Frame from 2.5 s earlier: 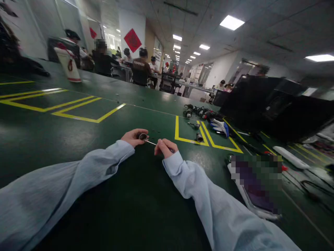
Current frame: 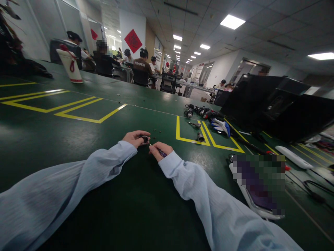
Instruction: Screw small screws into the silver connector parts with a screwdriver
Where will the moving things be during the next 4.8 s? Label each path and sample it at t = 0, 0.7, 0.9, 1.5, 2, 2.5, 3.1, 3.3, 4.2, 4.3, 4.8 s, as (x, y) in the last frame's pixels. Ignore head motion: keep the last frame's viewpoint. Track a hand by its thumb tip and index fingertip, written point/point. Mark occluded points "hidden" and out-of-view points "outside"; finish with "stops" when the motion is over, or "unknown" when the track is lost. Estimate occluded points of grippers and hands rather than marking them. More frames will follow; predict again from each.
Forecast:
purple-handled screwdriver: (157, 149) (156, 149) (156, 149) (164, 139) (162, 142) (166, 141) (164, 143) (163, 143) (166, 145) (163, 148) (160, 149)
silver connector part: (145, 139) (145, 140) (145, 140) (144, 139) (145, 142) (152, 138) (151, 140) (151, 141) (143, 136) (144, 137) (146, 140)
left hand: (147, 140)/(149, 135) (149, 140)/(150, 135) (149, 140)/(149, 135) (145, 135)/(146, 133) (148, 138)/(148, 136) (157, 136)/(157, 133) (155, 136)/(154, 134) (155, 136)/(154, 134) (143, 135)/(143, 131) (146, 140)/(145, 133) (149, 142)/(148, 135)
right hand: (149, 148)/(149, 154) (149, 149)/(149, 153) (150, 148)/(150, 154) (164, 133)/(162, 143) (162, 136)/(161, 145) (162, 135)/(162, 143) (163, 135)/(162, 145) (162, 136)/(162, 146) (162, 143)/(157, 151) (159, 146)/(155, 155) (155, 147)/(152, 154)

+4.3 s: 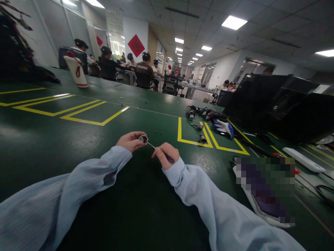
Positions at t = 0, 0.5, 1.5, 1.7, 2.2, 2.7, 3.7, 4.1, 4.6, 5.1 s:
purple-handled screwdriver: (161, 151) (158, 152) (156, 155) (156, 155) (155, 156) (176, 135) (173, 131) (166, 134) (154, 142) (151, 145)
right hand: (157, 149)/(153, 159) (153, 150)/(150, 157) (151, 153)/(151, 160) (150, 153)/(150, 160) (149, 154)/(149, 161) (177, 125)/(175, 133) (167, 130)/(168, 135) (169, 125)/(165, 133) (150, 134)/(148, 146) (146, 139)/(145, 150)

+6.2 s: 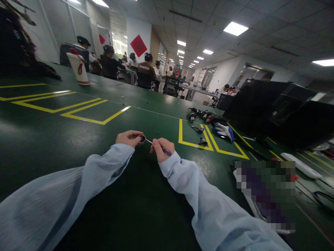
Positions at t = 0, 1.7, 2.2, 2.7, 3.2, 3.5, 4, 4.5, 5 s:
purple-handled screwdriver: (158, 146) (158, 148) (157, 135) (163, 151) (173, 163) (177, 163) (175, 164) (175, 163) (177, 161)
silver connector part: (141, 139) (131, 125) stops
silver connector part: (204, 142) (150, 160) (145, 150) (146, 151) (151, 149) (150, 145) (149, 149) (157, 158) (154, 154)
left hand: (143, 136)/(143, 134) (146, 162)/(155, 154) (148, 158)/(157, 158) (147, 160)/(155, 161) (152, 154)/(154, 146) (158, 154)/(153, 142) (155, 156)/(155, 144) (162, 163)/(162, 152) (160, 160)/(160, 149)
right hand: (153, 141)/(151, 151) (152, 144)/(151, 146) (155, 136)/(153, 136) (158, 152)/(155, 153) (166, 161)/(161, 158) (169, 158)/(166, 163) (170, 160)/(167, 164) (168, 159)/(165, 165) (171, 156)/(169, 163)

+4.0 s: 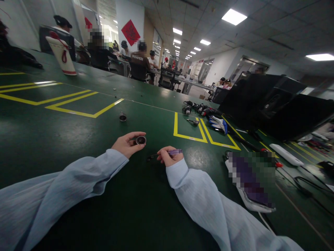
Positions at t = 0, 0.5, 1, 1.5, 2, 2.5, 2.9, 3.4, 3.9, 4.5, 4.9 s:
purple-handled screwdriver: (165, 153) (165, 152) (168, 151) (166, 153) (166, 153) (168, 153) (163, 154) (158, 159) (164, 158) stops
silver connector part: (140, 141) (149, 149) (146, 146) (147, 144) (149, 140) (144, 141) (147, 144) (142, 145) (141, 143) (142, 143) (144, 146)
left hand: (146, 146)/(146, 135) (152, 153)/(153, 143) (150, 150)/(151, 140) (150, 148)/(149, 137) (143, 153)/(154, 152) (146, 146)/(146, 134) (147, 147)/(148, 138) (146, 145)/(146, 137) (145, 144)/(144, 137) (145, 145)/(145, 136) (146, 147)/(146, 139)
right hand: (161, 150)/(157, 154) (159, 149)/(156, 155) (162, 146)/(160, 153) (160, 147)/(158, 153) (160, 148)/(158, 154) (163, 149)/(159, 153) (157, 151)/(152, 152) (152, 156)/(146, 156) (158, 153)/(154, 161) (157, 153)/(154, 163) (158, 156)/(152, 158)

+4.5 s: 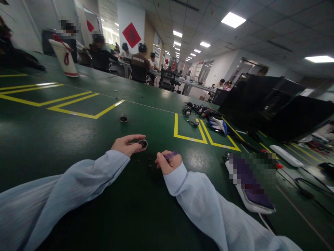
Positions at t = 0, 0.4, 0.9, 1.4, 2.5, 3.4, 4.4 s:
purple-handled screwdriver: (165, 158) (163, 158) (159, 167) (159, 168) (164, 157) (162, 158) (160, 160)
silver connector part: (142, 144) (144, 147) (146, 152) (146, 153) (144, 148) (143, 147) (145, 149)
left hand: (145, 146)/(145, 137) (146, 148)/(146, 140) (150, 151)/(149, 145) (148, 152)/(149, 146) (144, 147)/(146, 141) (143, 148)/(145, 140) (147, 150)/(147, 141)
right hand: (157, 154)/(154, 163) (157, 157)/(152, 159) (152, 164)/(148, 164) (151, 166)/(147, 166) (158, 153)/(157, 161) (154, 155)/(152, 161) (153, 158)/(147, 160)

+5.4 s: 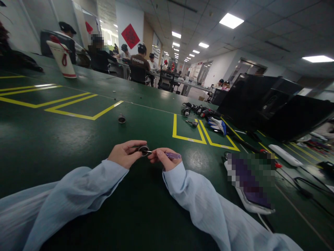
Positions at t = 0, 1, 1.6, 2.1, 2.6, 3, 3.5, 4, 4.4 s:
purple-handled screwdriver: (164, 154) (154, 169) (154, 171) (154, 172) (155, 173) (158, 167) (157, 167) (157, 168) (156, 169)
right hand: (157, 150)/(153, 153) (148, 167)/(141, 166) (153, 170)/(149, 168) (152, 172)/(146, 177) (153, 172)/(148, 178) (155, 167)/(149, 173) (155, 168)/(149, 174) stops

